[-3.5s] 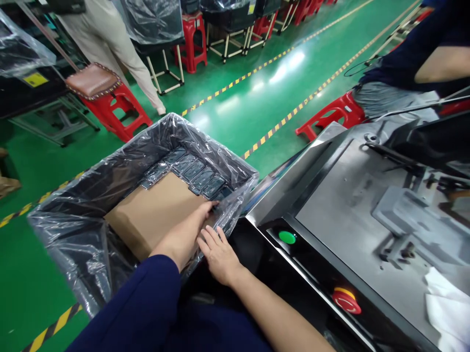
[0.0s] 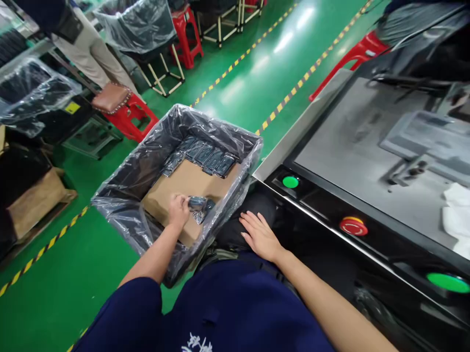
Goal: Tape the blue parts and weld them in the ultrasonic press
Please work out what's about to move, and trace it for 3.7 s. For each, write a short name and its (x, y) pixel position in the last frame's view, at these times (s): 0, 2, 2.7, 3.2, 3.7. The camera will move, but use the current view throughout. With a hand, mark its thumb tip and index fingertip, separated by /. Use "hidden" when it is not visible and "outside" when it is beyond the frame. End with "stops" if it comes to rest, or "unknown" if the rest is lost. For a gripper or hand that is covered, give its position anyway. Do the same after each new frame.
dark blue plastic part: (197, 203) (180, 209) (194, 209) (183, 225) hidden
crumpled clear plastic bags: (197, 203) (180, 209) (192, 205) (180, 217) (189, 227)
left hand: (187, 198)/(188, 201) (215, 203)/(212, 200) (183, 192)/(186, 193) (166, 212)/(169, 212) (170, 227)/(174, 229)
right hand: (244, 231)/(238, 219) (245, 231)/(238, 217) (244, 237)/(239, 223) (243, 258)/(236, 239) (237, 261)/(235, 233)

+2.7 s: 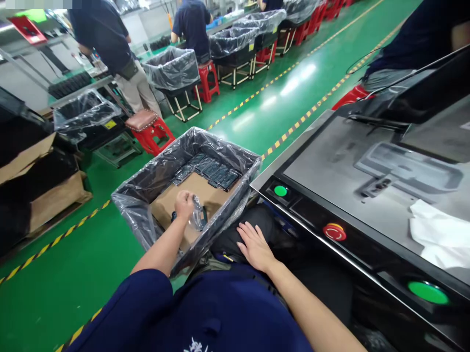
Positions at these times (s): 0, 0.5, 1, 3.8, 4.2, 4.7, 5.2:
dark blue plastic part: (197, 214) (186, 226) hidden (184, 213) stops
crumpled clear plastic bags: (196, 210) (184, 218) (191, 226) (223, 197) stops
left hand: (191, 194)/(192, 196) (174, 207)/(177, 207) (177, 216)/(180, 218) (177, 198)/(171, 199) (187, 201)/(191, 195) (188, 194)/(191, 197) (193, 194)/(192, 192)
right hand: (240, 242)/(237, 229) (237, 261)/(232, 243) (231, 264)/(232, 238) (225, 193)/(225, 195) stops

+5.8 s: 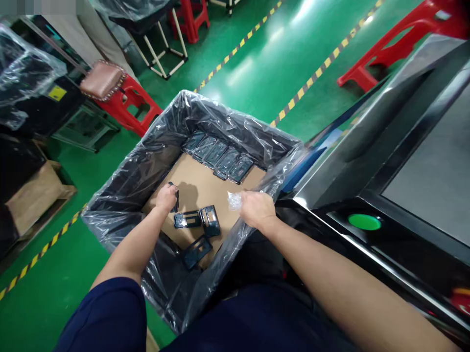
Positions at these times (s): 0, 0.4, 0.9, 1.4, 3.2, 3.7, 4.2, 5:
dark blue plastic part: (173, 198) (189, 193) (184, 202) (209, 194) stops
dark blue plastic part: (241, 169) (241, 169) (241, 169) (241, 169) (241, 169) hidden hidden (187, 221)
small clear plastic bag: (173, 197) (185, 193) (177, 200) (184, 209) hidden hidden hidden hidden
left hand: (174, 193)/(177, 192) (171, 195)/(175, 197) (171, 202)/(174, 204) (172, 210)/(175, 211) unknown

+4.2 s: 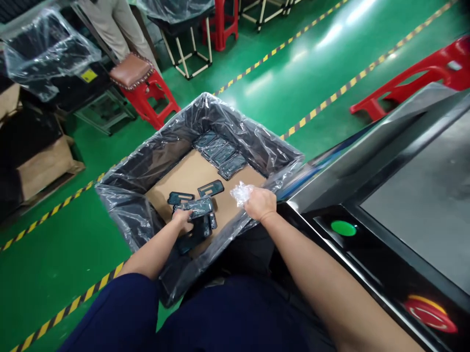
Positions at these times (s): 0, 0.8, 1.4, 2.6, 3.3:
dark blue plastic part: hidden (187, 211) (186, 212) (201, 217) (205, 217)

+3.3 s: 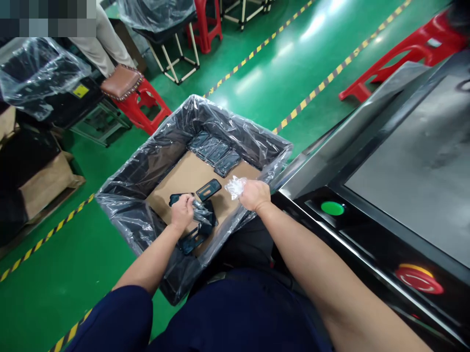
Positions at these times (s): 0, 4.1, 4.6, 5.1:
dark blue plastic part: (228, 163) (228, 163) (223, 168) (219, 174)
crumpled clear plastic bags: (236, 187) (239, 177) stops
right hand: (240, 190)/(240, 188) (245, 182)/(247, 181) stops

